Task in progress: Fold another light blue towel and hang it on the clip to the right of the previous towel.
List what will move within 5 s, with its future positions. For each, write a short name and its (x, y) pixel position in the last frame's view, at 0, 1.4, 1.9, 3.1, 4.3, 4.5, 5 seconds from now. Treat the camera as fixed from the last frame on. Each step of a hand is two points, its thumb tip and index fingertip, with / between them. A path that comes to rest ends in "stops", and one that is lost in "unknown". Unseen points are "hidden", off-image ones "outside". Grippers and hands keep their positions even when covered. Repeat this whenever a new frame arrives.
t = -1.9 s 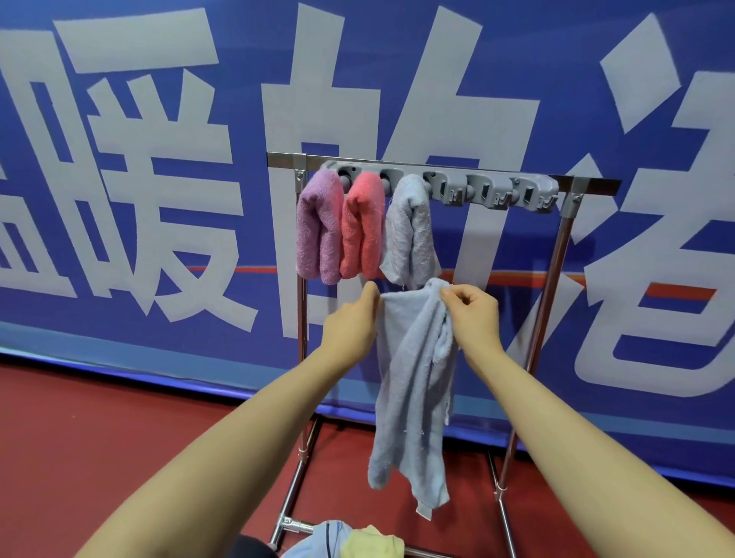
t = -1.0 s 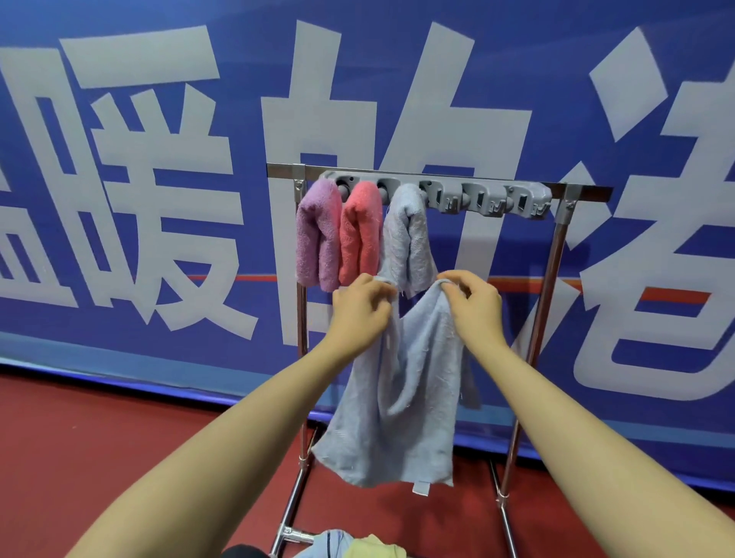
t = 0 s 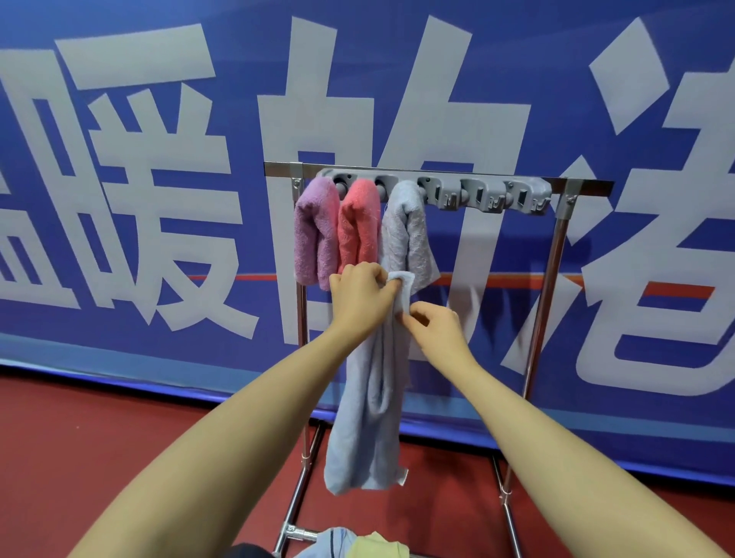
light blue towel: (371, 385) (390, 361) (395, 360) (399, 351) (388, 353) (388, 359) (390, 363)
left hand: (394, 276)/(386, 290) (294, 273)/(304, 267) (300, 263)/(303, 255) (299, 265)/(310, 269) (278, 271)/(289, 277) (278, 270)/(288, 274) (278, 280)/(287, 285)
right hand: (401, 313)/(416, 332) (513, 266)/(521, 254) (500, 282)/(498, 270) (504, 276)/(501, 278) (506, 279)/(492, 280) (502, 280)/(492, 280) (503, 291)/(499, 286)

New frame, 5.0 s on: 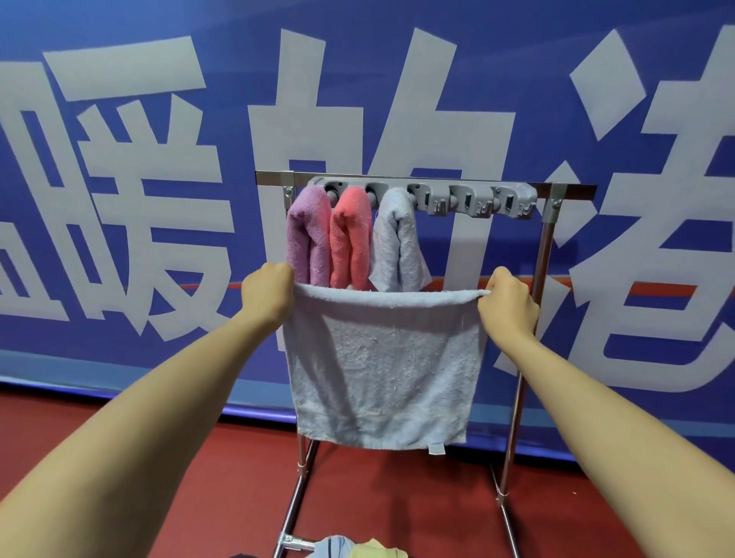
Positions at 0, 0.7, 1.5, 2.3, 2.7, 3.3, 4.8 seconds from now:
light blue towel: (384, 368) (374, 380) (406, 414) (393, 403) (409, 403) (417, 365) (388, 377)
left hand: (271, 288)/(280, 293) (268, 289)/(270, 291) (397, 306)/(406, 306) (402, 309)/(395, 303) (402, 319)/(399, 310) (381, 339)/(377, 336) (359, 291)/(359, 288)
right hand: (492, 294)/(488, 289) (488, 304)/(472, 305) (414, 312)/(406, 309) (406, 314)/(412, 314) (415, 304)/(407, 297) (453, 269)/(446, 265) (423, 297)/(419, 288)

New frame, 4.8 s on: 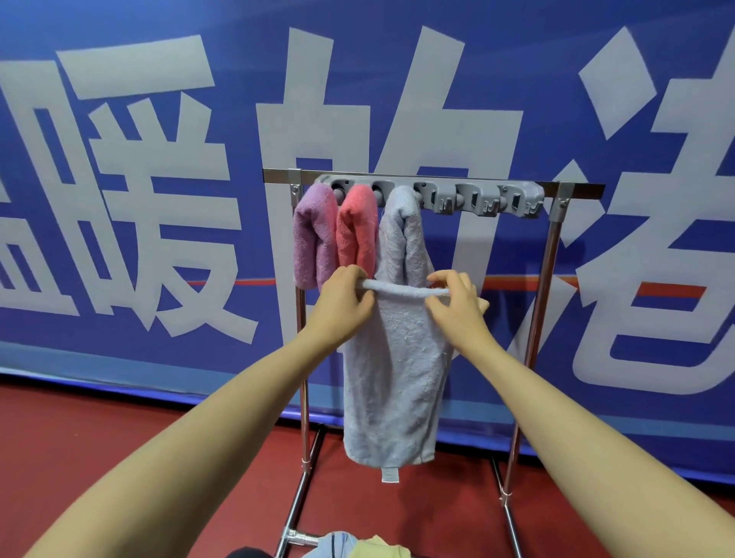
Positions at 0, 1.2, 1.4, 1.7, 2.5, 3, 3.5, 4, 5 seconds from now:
light blue towel: (393, 374) (408, 393) (398, 382) (375, 384) (375, 395) (406, 392) (394, 378) (410, 337) (394, 344)
left hand: (365, 288)/(366, 285) (392, 316)/(399, 311) (390, 307)/(387, 304) (385, 309)/(390, 300) (376, 321)/(376, 311) (393, 326)/(376, 309) (382, 308)/(368, 280) (401, 325)/(390, 324) (402, 299)/(401, 291)
right hand: (429, 295)/(425, 286) (388, 311)/(392, 309) (419, 311)/(401, 313) (425, 319)/(411, 315) (415, 319)/(412, 317) (413, 309)/(416, 305) (415, 287)/(409, 281) (465, 253)/(460, 250) (437, 306)/(431, 300)

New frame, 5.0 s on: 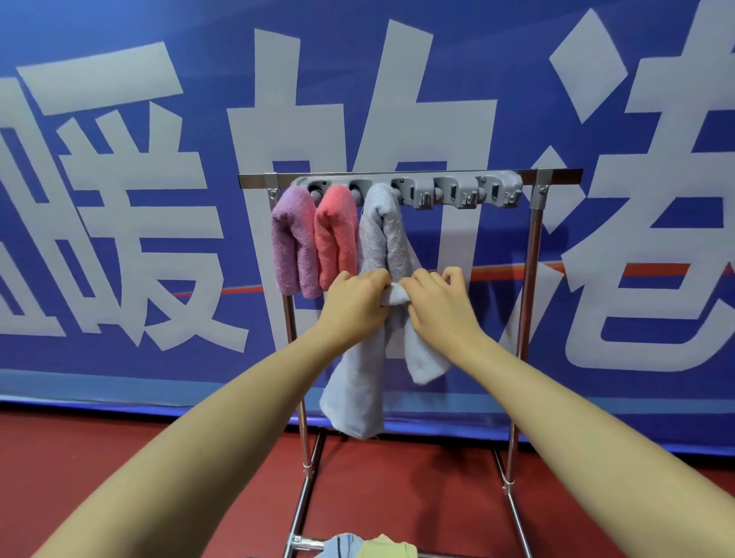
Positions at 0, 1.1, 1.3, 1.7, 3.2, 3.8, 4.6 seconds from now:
light blue towel: (379, 345) (429, 208) (441, 189) (447, 165) (422, 238) (421, 244) (420, 244)
left hand: (384, 298)/(383, 290) (407, 198)/(408, 182) (404, 213)/(414, 186) (406, 183)/(423, 162) (410, 240)/(404, 214) (372, 250)/(385, 246) (383, 235)/(385, 193)
right hand: (420, 303)/(413, 298) (437, 210)/(460, 189) (433, 192)/(476, 174) (463, 176)/(474, 165) (430, 221)/(431, 218) (437, 243)/(447, 210) (413, 213)/(433, 176)

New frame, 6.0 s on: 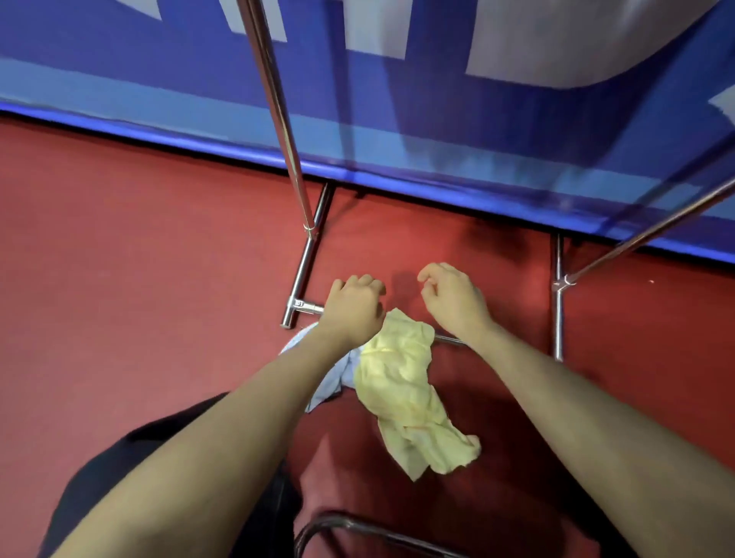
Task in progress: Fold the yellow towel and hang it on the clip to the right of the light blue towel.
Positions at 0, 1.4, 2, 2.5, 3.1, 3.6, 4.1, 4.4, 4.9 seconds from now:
yellow towel: (408, 394) (433, 371) hidden hidden hidden hidden hidden hidden hidden
left hand: (378, 298)/(382, 283) (419, 303)/(412, 300) outside/(721, 48) unknown
right hand: (432, 282)/(421, 277) (439, 284)/(439, 283) (539, 284)/(531, 270) unknown

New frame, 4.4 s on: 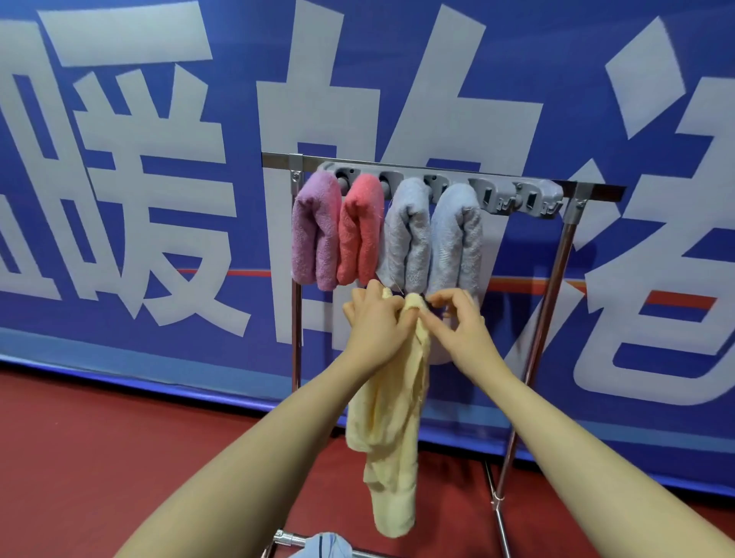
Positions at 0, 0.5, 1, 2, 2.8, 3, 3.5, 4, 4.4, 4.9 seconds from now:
yellow towel: (393, 405) (388, 400) (375, 411) (413, 403) (393, 388) (400, 388) (388, 392) (384, 392) (381, 405) (400, 398)
left hand: (414, 303)/(399, 323) (376, 313)/(381, 309) (390, 323)/(401, 311) (377, 324)/(387, 319) (364, 318)/(365, 324) (354, 300)/(365, 303) (352, 290)/(362, 285) (342, 295)/(356, 289) (332, 305)/(351, 296) (304, 322)/(329, 305)
right hand: (419, 314)/(427, 307) (442, 325)/(423, 315) (391, 345)/(383, 336) (448, 321)/(431, 306) (414, 308)/(402, 303) (419, 312)/(410, 308) (462, 299)/(449, 286) (471, 311)/(449, 296) (472, 311)/(451, 300) (512, 321)/(489, 310)

